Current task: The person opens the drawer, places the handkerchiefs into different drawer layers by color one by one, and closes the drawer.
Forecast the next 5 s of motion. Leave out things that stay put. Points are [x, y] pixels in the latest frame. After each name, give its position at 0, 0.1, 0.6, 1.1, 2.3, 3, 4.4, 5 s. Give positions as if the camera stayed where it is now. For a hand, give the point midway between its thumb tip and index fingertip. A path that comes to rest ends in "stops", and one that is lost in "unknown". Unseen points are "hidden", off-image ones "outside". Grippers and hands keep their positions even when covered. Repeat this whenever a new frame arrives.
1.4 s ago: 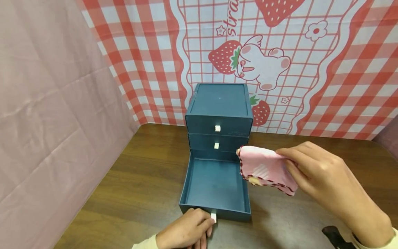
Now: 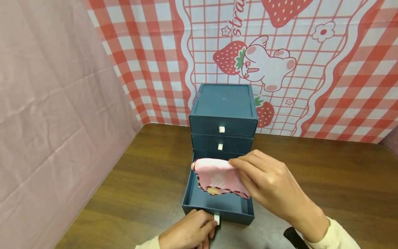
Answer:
pink folded handkerchief with striped trim: [220, 177] [220, 177] [219, 184] [219, 190] [226, 185] [227, 187] [227, 189] [224, 185]
right hand: [235, 168] [232, 169] [227, 175] [227, 176] [233, 168] [236, 170] [233, 173] [226, 225]

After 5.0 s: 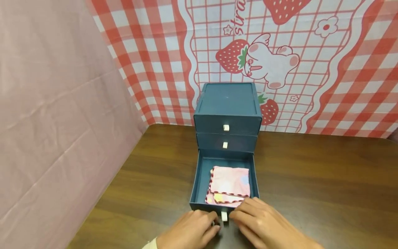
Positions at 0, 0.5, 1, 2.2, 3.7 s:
left hand: [222, 225] [222, 222] [222, 216] [222, 201] unknown
right hand: [232, 221] [236, 229] [239, 223] [238, 214] unknown

